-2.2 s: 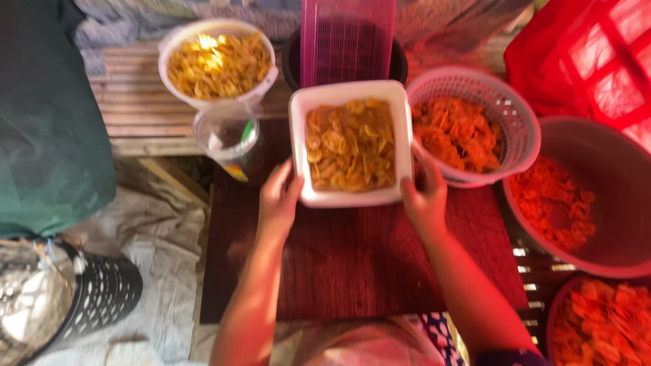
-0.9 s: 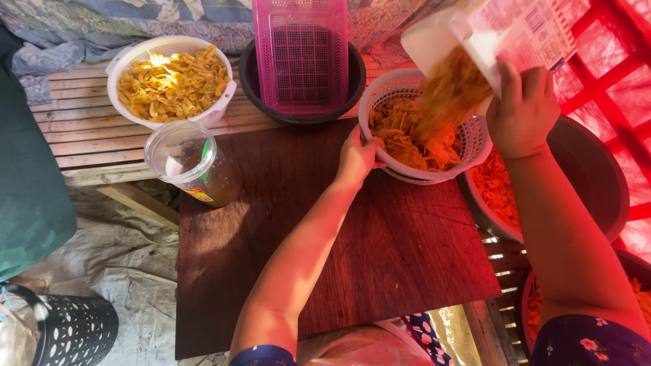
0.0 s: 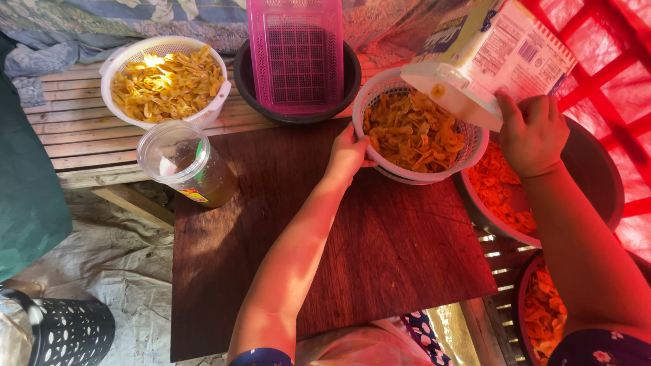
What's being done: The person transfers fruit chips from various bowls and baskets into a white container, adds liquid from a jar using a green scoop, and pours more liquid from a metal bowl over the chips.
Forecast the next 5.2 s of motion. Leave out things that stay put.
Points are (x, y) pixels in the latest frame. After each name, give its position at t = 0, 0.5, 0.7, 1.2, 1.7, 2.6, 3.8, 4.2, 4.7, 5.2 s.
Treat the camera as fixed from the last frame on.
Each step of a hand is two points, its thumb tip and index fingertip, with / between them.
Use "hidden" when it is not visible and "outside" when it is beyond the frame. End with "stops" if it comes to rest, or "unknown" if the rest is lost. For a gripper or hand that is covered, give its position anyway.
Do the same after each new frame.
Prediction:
white square plastic container: (488, 63) (492, 61) (493, 63) (494, 62) (514, 62) (281, 167) (296, 168) stops
handful of fruit chips: hidden hidden hidden hidden hidden hidden hidden hidden (509, 173) (537, 94)
left hand: (367, 136)/(368, 125) (366, 137)/(366, 124) (367, 136)/(367, 124) (366, 136)/(368, 122) (367, 133)/(368, 125) (240, 191)/(228, 169) (255, 186)/(244, 167) stops
right hand: (516, 117)/(505, 101) (522, 117)/(510, 99) (523, 123)/(512, 102) (531, 120)/(524, 98) (554, 123)/(560, 87) (481, 108)/(475, 99) (456, 194)/(462, 162) (462, 197)/(463, 173) (504, 174)/(502, 162) (537, 94)/(530, 80)

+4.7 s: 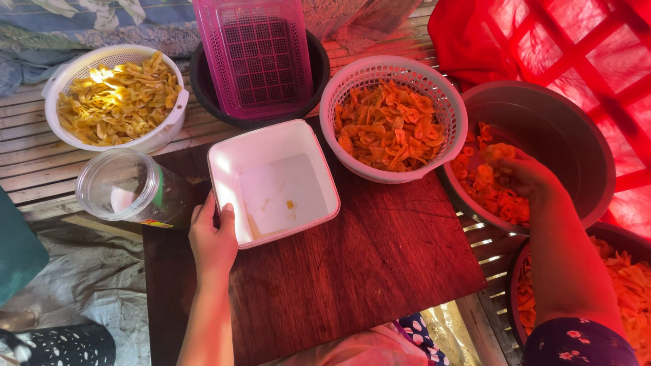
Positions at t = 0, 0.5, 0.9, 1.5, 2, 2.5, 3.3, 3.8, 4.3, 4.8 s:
handful of fruit chips: (500, 160) (526, 78) (279, 167) (266, 201) (266, 201) (266, 201) (266, 201) (266, 201) (266, 201) hidden
handful of fruit chips: hidden hidden hidden hidden hidden hidden (508, 178) (538, 107) (274, 180) hidden
right hand: (496, 161)/(493, 149) (526, 79)/(517, 63) (271, 183)/(263, 148) (508, 124)/(505, 120) (471, 199)/(473, 192) (468, 200)/(472, 185) (501, 173)/(501, 166) (539, 97)/(529, 97) (276, 204)/(260, 160) (459, 76)/(454, 67)

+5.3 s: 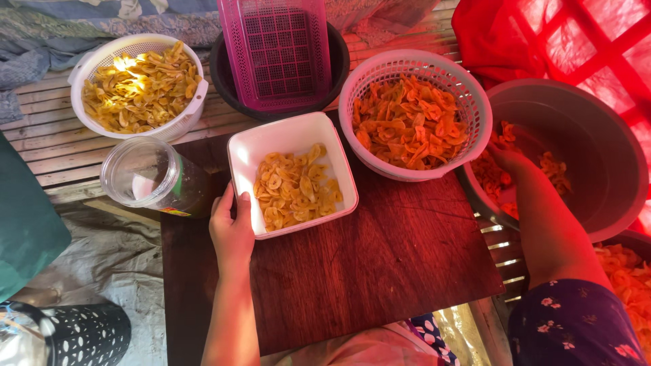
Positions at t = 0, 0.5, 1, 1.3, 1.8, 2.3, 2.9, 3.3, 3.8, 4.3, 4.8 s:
clear plastic syrup jar: (156, 178) (156, 178) (156, 178) (156, 178) (156, 178) (156, 178) (156, 178) (170, 168) (187, 188) (192, 186) (200, 182)
green plastic scoop: (176, 175) (176, 175) (176, 175) (176, 175) (176, 175) (176, 175) (176, 175) (176, 175) (197, 196) (207, 188) (220, 178)
handful of fruit chips: hidden hidden hidden hidden (535, 158) (360, 89) hidden hidden hidden hidden hidden
left hand: (245, 194)/(236, 178) (245, 193)/(236, 177) (243, 193)/(234, 177) (243, 192)/(234, 177) (244, 191)/(235, 176) (251, 192)/(237, 177) (193, 192)/(172, 178) (129, 165)/(125, 161) (156, 172)/(152, 165) (169, 175)/(164, 176) (168, 169)/(163, 156)
right hand: (476, 142)/(481, 143) (472, 182)/(476, 174) (476, 181)/(474, 174) (467, 181)/(465, 180) (532, 147)/(529, 141) (360, 99)/(348, 79) (300, 163)/(294, 158) (188, 161)/(186, 150) (206, 180)/(210, 179) (218, 178)/(214, 176) (250, 159)/(248, 161)

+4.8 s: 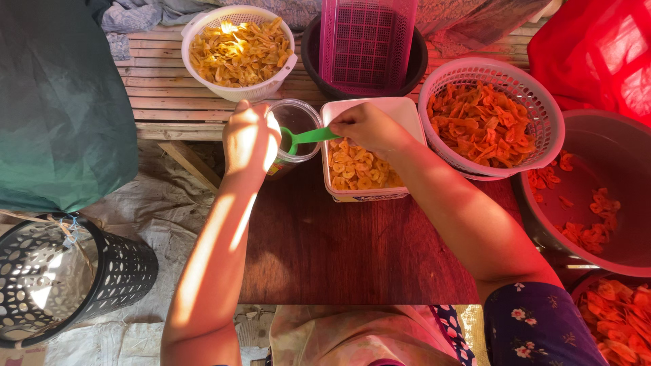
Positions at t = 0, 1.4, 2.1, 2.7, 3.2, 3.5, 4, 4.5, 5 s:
clear plastic syrup jar: (287, 137) (297, 141) stops
green plastic scoop: (302, 138) (396, 113) (304, 144) (327, 131) (393, 127) (399, 113) (301, 145) (315, 132) (378, 116)
left hand: (267, 119)/(266, 107) (277, 118)/(277, 117) (282, 119)/(281, 117) (281, 122)/(282, 120) (275, 120)/(277, 117) stops
right hand: (333, 126)/(329, 129) (438, 118)/(435, 116) (313, 134)/(308, 135) (369, 119)/(365, 125) (428, 128)/(430, 125) (437, 122)/(431, 115) (313, 137)/(315, 138) (345, 116)/(343, 119) (429, 107)/(424, 113)

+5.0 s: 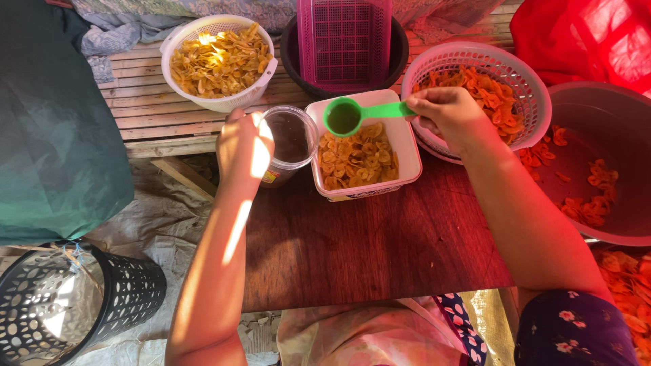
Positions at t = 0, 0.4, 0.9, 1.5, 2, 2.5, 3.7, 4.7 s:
white square plastic container: (363, 144) (363, 144) (363, 144) (363, 144) (347, 120) (346, 123) (342, 131) (343, 129)
clear plastic syrup jar: (282, 145) (282, 145) (257, 146) (233, 136) stops
green plastic scoop: (361, 114) (372, 116) (252, 133) stops
left hand: (258, 125)/(262, 127) (258, 126)/(257, 125) (228, 117)/(228, 113) (201, 111)/(184, 113) (302, 150)/(292, 130) (296, 152)/(290, 134) (294, 156)/(288, 139) (297, 154)/(295, 138)
right hand: (412, 101)/(409, 106) (401, 125)/(400, 119) (298, 128)/(296, 107) (404, 160)/(419, 133) (400, 145)/(411, 109) (402, 150)/(408, 111) (399, 152)/(402, 117) (401, 157)/(405, 124)

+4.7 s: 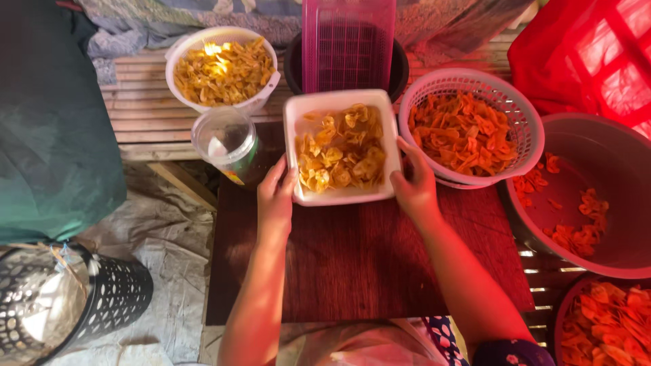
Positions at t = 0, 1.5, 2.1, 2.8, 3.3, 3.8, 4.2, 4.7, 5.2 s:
white square plastic container: (342, 147) (344, 167) (345, 153) (344, 155) (348, 160) (349, 154) (350, 158) (349, 149) (345, 153)
left hand: (295, 170)/(294, 154) (296, 184)/(296, 167) (297, 177)/(294, 158) (294, 180)/(290, 162) (299, 180)/(294, 163) (299, 175)/(297, 159) (301, 182)/(298, 165) (301, 172)/(299, 157) (298, 176)/(295, 160)

